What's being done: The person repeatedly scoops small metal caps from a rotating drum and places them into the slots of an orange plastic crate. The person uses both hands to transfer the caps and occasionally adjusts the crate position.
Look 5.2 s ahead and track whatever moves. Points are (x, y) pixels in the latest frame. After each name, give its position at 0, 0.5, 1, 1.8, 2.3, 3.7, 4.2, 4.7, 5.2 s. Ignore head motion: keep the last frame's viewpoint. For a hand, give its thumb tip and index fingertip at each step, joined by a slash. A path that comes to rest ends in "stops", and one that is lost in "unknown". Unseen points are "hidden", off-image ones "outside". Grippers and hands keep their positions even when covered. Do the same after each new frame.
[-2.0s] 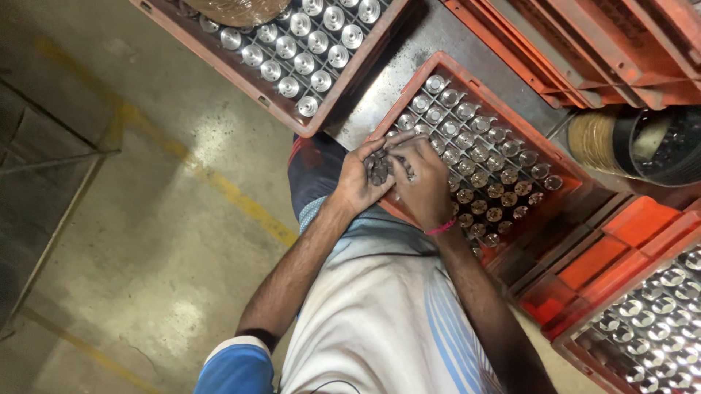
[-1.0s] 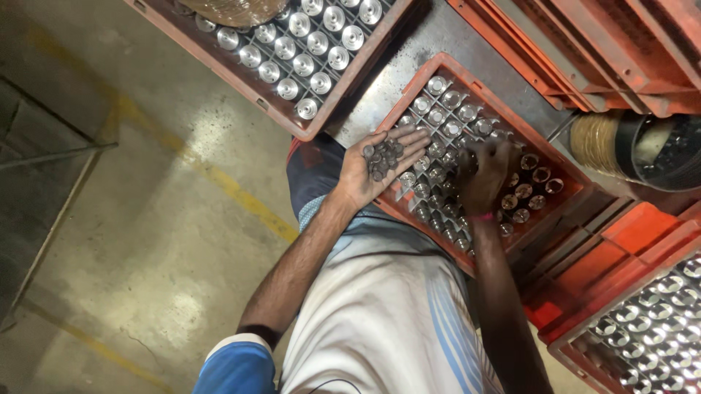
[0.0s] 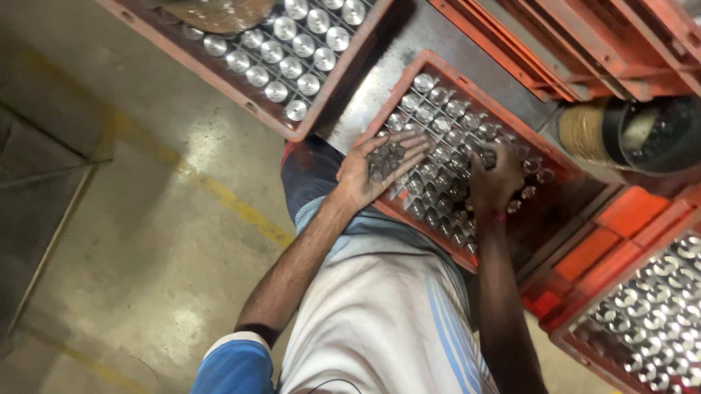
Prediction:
handful of small dark metal caps: (384, 160) (389, 159) (394, 163) (397, 160) (397, 171) (400, 166) (401, 166) (404, 176) (409, 173)
left hand: (386, 135)/(417, 133) (387, 132)/(423, 130) (394, 138)/(428, 138) (400, 134)/(434, 134) (403, 146)/(435, 149) (405, 143)/(427, 149) (402, 145)/(424, 151) (413, 155)/(437, 161) (416, 150)/(429, 160)
right hand: (472, 150)/(481, 147) (443, 152)/(443, 148) (449, 163)/(451, 161) (483, 172)/(487, 162) (419, 172)/(425, 166) (432, 170)/(432, 163) (442, 172)/(440, 156) (445, 181)/(449, 169) (440, 178)/(447, 165)

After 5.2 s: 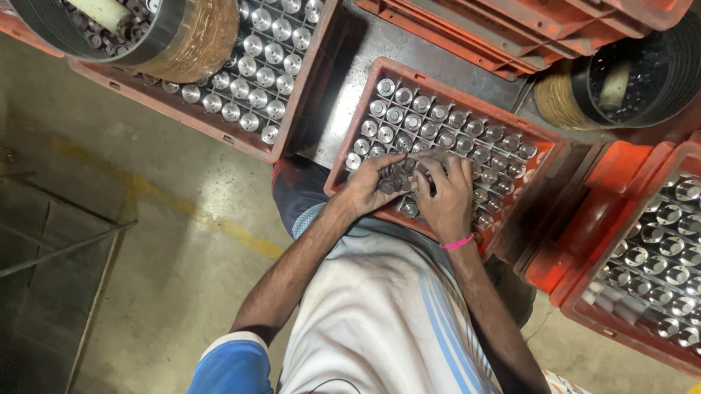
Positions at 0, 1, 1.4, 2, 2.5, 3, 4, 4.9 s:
handful of small dark metal caps: (395, 176) (381, 170) (389, 173) (386, 171) (385, 177) (344, 181) (357, 177) (348, 170)
left hand: (397, 153)/(411, 160) (386, 148)/(416, 147) (390, 150)/(412, 154) (389, 148)/(420, 148) (383, 150)/(404, 158) (336, 155)/(367, 153) (351, 153)/(373, 150) (338, 146)/(366, 140)
right hand: (418, 173)/(421, 158) (489, 163)/(495, 162) (413, 172)/(416, 165) (510, 183)/(516, 178) (405, 167)/(405, 158) (381, 132)/(387, 126) (374, 158)/(374, 155) (371, 148)/(373, 139)

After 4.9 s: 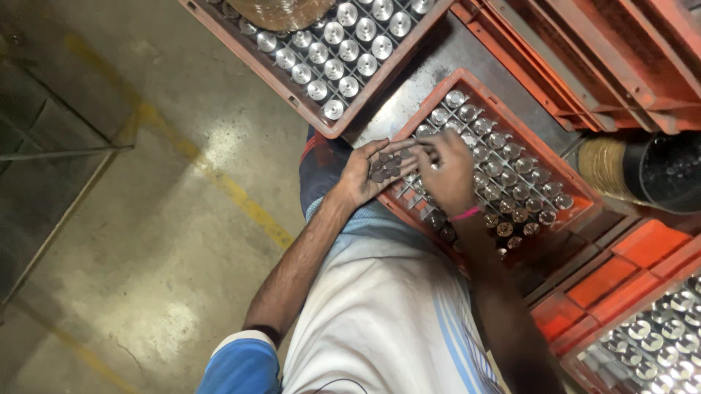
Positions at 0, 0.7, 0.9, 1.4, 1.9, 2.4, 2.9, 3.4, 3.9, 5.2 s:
handful of small dark metal caps: (386, 166) (387, 168) (386, 166) (396, 171) (397, 170) (404, 168) (407, 175) (405, 171) (402, 168) (416, 176)
left hand: (384, 140)/(411, 143) (390, 143)/(418, 146) (388, 141)/(417, 142) (398, 145)/(428, 149) (402, 145)/(430, 149) (406, 142)/(436, 146) (416, 151)/(444, 158) (415, 147)/(440, 153) (413, 145)/(437, 150) (425, 154)/(451, 164)
right hand: (417, 153)/(421, 144) (447, 164)/(455, 159) (445, 167)/(451, 161) (410, 179)/(418, 173) (467, 173)/(470, 168) (450, 170)/(451, 162) (421, 186)/(429, 175) (473, 192)/(480, 190) (469, 199)/(477, 184) (472, 191)/(478, 184)

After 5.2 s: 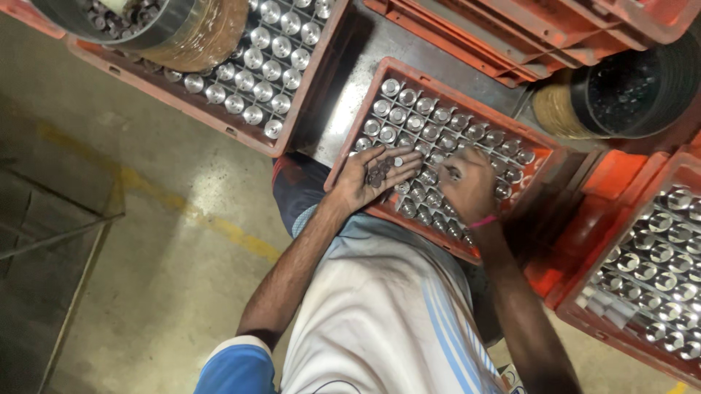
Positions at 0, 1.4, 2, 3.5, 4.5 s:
handful of small dark metal caps: (379, 171) (378, 182) (374, 177) (372, 177) (346, 179)
left hand: (381, 148)/(409, 150) (384, 154)/(409, 165) (381, 150)/(409, 156) (374, 145)/(407, 152) (340, 160)/(365, 156)
right hand: (436, 171)/(439, 162) (415, 173)/(417, 166) (473, 195)/(483, 191) (386, 177)/(387, 169) (379, 161)/(381, 156)

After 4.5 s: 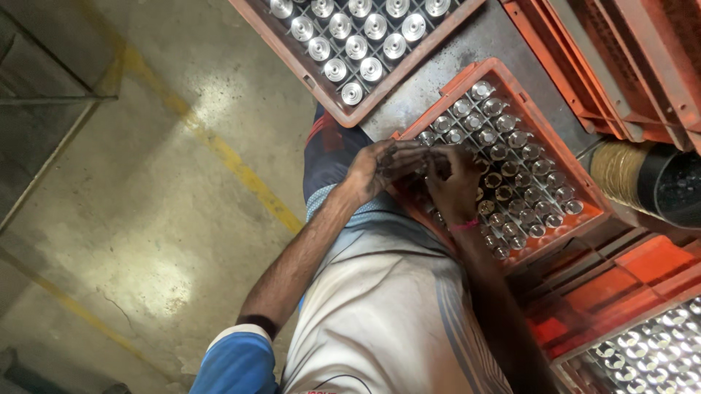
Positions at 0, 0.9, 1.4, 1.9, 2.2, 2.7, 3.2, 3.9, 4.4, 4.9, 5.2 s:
handful of small dark metal caps: (387, 160) (370, 156) (385, 147) (395, 121) (404, 117) (408, 138) (407, 108) (466, 167) (467, 144) (359, 125) (343, 104)
left hand: (388, 138)/(414, 144) (368, 134)/(391, 135) (392, 120)/(416, 130) (411, 93)/(431, 108) (423, 95)/(449, 116) (437, 112)/(464, 140) (431, 74)/(466, 101) (480, 143)/(495, 157) (464, 117)/(484, 127) (365, 90)/(381, 101) (345, 70)/(357, 80)
right hand: (432, 158)/(436, 153) (419, 141)/(426, 132) (431, 144)/(438, 139) (429, 151)/(436, 146) (444, 155)/(451, 150) (447, 169)/(456, 169) (433, 196)/(434, 188) (451, 179)/(461, 176) (418, 169)/(417, 154) (390, 6)/(395, 3) outside

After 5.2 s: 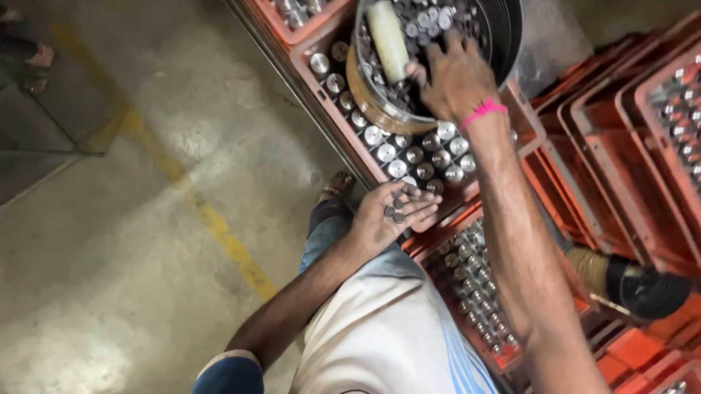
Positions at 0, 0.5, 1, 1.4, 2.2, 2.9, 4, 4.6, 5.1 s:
handful of small dark metal caps: (396, 209) (401, 195) (406, 196) (423, 193) (480, 251) (451, 261) (464, 220) (460, 219) (466, 219)
handful of small dark metal caps: hidden hidden (463, 37) (523, 131) hidden hidden hidden hidden hidden
left hand: (400, 183)/(413, 193) (408, 171)/(424, 182) (410, 174)/(424, 186) (434, 165)/(450, 169) (487, 227)/(511, 243) (444, 239)/(465, 247) (472, 197)/(485, 210) (466, 199)/(478, 211) (471, 196)/(493, 212)
right hand: (404, 76)/(437, 49) (414, 53)/(435, 9) outside/(462, 7) (562, 91)/(533, 114) (498, 275)/(511, 278) (447, 292)/(457, 287) (458, 261)/(467, 261) (450, 259)/(453, 257) (474, 252)/(481, 250)

